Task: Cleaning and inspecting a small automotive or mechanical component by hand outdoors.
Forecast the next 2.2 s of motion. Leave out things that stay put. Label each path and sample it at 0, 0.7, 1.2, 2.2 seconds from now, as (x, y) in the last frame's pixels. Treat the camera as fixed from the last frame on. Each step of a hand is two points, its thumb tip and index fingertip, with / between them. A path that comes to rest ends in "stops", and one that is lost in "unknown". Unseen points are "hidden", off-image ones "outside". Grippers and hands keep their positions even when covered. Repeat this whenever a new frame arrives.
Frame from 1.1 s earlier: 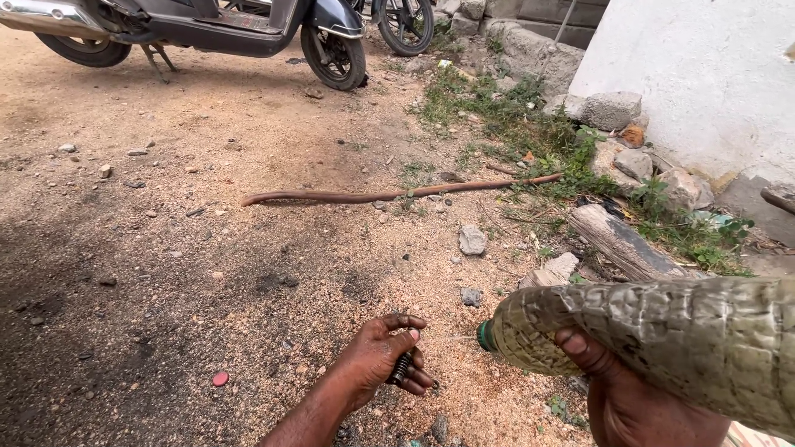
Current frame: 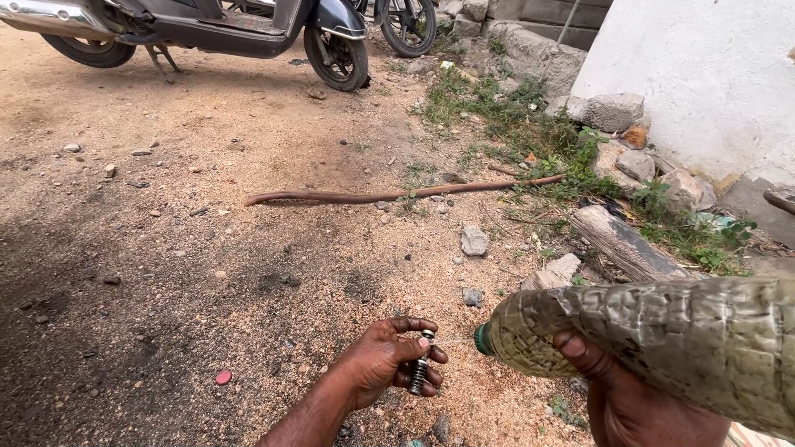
dirty plastic bottle with green cap: (650, 335) (646, 334) (645, 313) (547, 376)
small metal valve with coil spring: (421, 364) (397, 365) (398, 365) (380, 329)
left hand: (426, 344)/(432, 328) (401, 358)/(419, 342) (406, 364)/(428, 337) (383, 354)/(393, 314)
right hand: (567, 349)/(601, 326) (567, 356)/(573, 331) (572, 325)/(594, 298) (566, 361)/(546, 349)

